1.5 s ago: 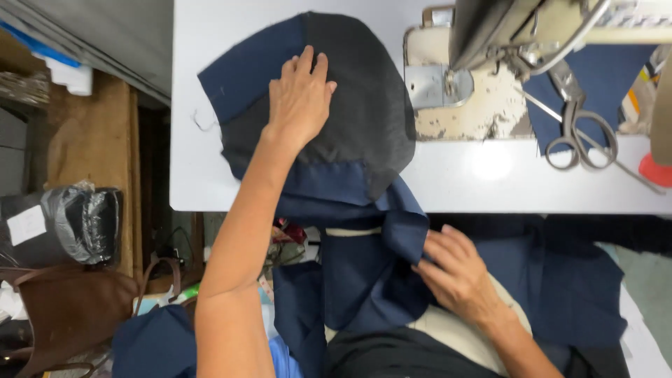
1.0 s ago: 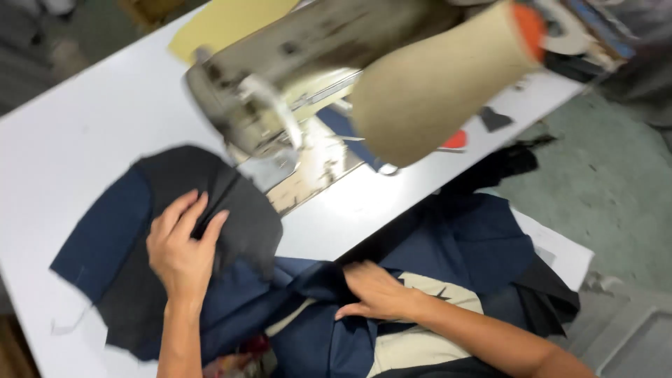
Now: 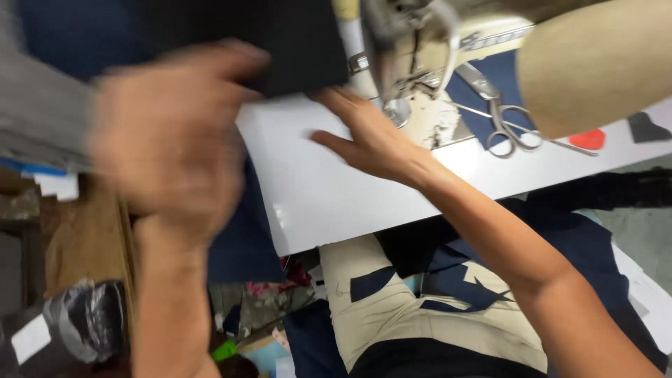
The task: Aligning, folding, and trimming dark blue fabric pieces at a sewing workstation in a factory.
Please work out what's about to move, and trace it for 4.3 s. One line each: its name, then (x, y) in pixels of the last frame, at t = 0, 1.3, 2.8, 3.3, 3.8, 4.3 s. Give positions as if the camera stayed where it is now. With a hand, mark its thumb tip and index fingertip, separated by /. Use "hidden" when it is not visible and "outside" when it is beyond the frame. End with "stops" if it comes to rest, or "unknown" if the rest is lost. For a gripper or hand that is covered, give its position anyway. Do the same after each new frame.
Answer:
navy fabric panel with black pocket lining: (178, 53) (261, 149) (270, 143) (271, 145) (267, 140) (265, 143)
left hand: (203, 108)/(244, 99) (353, 126)/(355, 109) (364, 107)/(360, 112) (367, 109)/(363, 114) (367, 107)/(363, 112) (359, 103)/(362, 105)
right hand: (309, 135)/(307, 95) (407, 116)/(412, 112) unknown

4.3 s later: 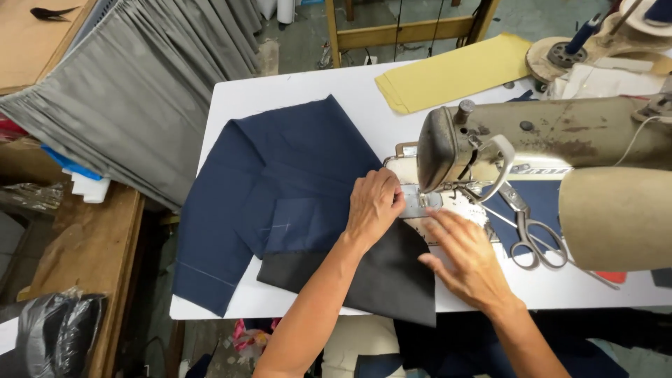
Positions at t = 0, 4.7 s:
left hand: (391, 189)/(394, 192) (401, 228)/(395, 201)

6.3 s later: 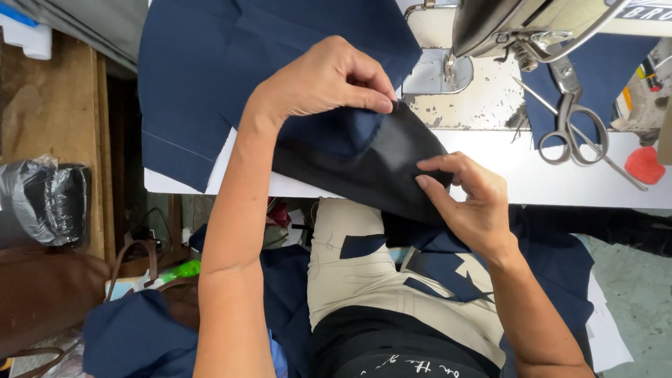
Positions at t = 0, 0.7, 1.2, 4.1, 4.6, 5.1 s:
navy fabric panel with black pocket lining: (275, 68) (279, 84) (281, 85) (309, 42) (309, 42) (312, 37)
left hand: (391, 110)/(389, 110) (395, 95)/(389, 100) (387, 91)/(387, 100) (429, 85)/(449, 80) (429, 83)/(451, 77) (432, 81)/(454, 75)
right hand: (420, 175)/(426, 170) (424, 150)/(421, 126) (427, 145)/(423, 121) unknown

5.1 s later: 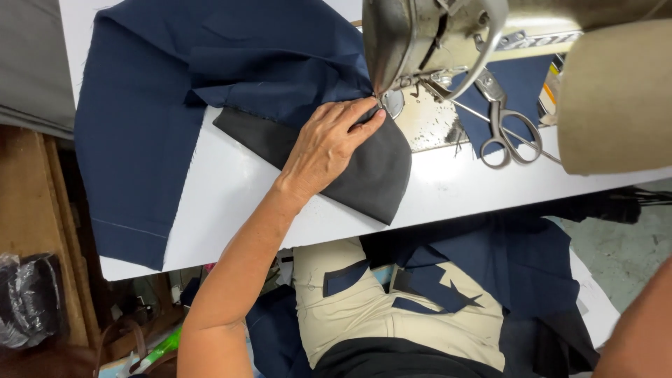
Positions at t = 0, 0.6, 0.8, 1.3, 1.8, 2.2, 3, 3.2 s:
navy fabric panel with black pocket lining: (247, 94) (257, 72) stops
large navy fabric panel: (517, 265) (540, 262) (546, 284) (331, 231) (276, 178) (220, 158) (200, 152) (200, 154)
left hand: (361, 125)/(381, 114) (439, 276)/(467, 250) (451, 319)/(462, 253) (314, 252)/(323, 232) (262, 74)/(250, 55) (278, 110)/(267, 83) (269, 117)/(264, 85) (264, 120)/(256, 85)
right hand: (634, 234)/(628, 254) (478, 253)/(474, 245) (475, 269)/(467, 258) (611, 309)/(584, 275) outside/(661, 177) outside/(662, 155) outside outside

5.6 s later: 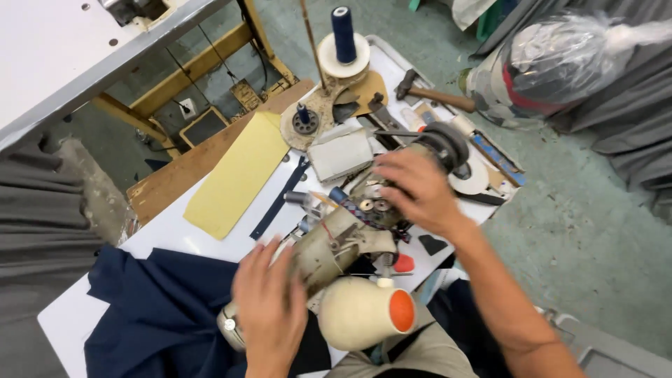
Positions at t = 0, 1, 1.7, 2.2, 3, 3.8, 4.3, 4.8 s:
hammer with wooden handle: (433, 94) (433, 94) (433, 94) (451, 83) (452, 79) (591, 131) (646, 125) (669, 147)
left hand: (289, 283)/(285, 254) (330, 265)/(331, 220) (336, 275)/(328, 219) (348, 239)/(342, 223) (340, 213)/(343, 206) (492, 136)/(485, 134) (491, 132)/(479, 103) (494, 135)/(483, 104)
right hand: (389, 186)/(383, 168) (377, 170)/(372, 177) (373, 177)/(369, 183) (488, 74)/(482, 79) (461, 89)/(463, 85) (583, 140)/(600, 142) (645, 121)/(638, 142) outside/(655, 156)

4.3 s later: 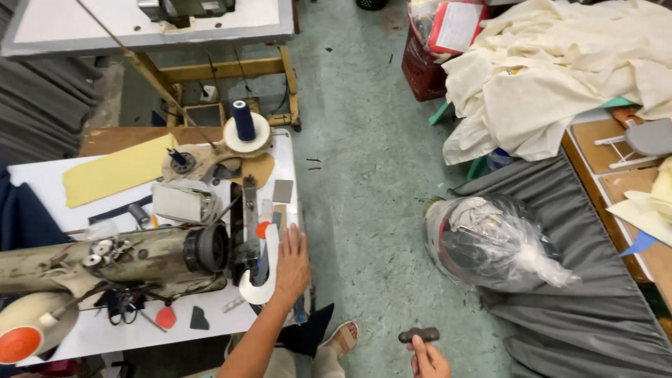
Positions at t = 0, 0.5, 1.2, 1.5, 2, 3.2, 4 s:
hammer with wooden handle: (420, 340) (464, 377) (382, 257) (389, 154) (429, 45) outside outside
left hand: (306, 260)/(303, 232) (301, 264)/(304, 234) (304, 241)/(297, 222) (376, 143)/(377, 139) (434, 7)/(422, 21) outside outside
right hand: (416, 336)/(404, 350) (482, 366)/(451, 376) (372, 258)/(376, 268) (379, 159)/(384, 167) (436, 23)/(422, 41) outside outside

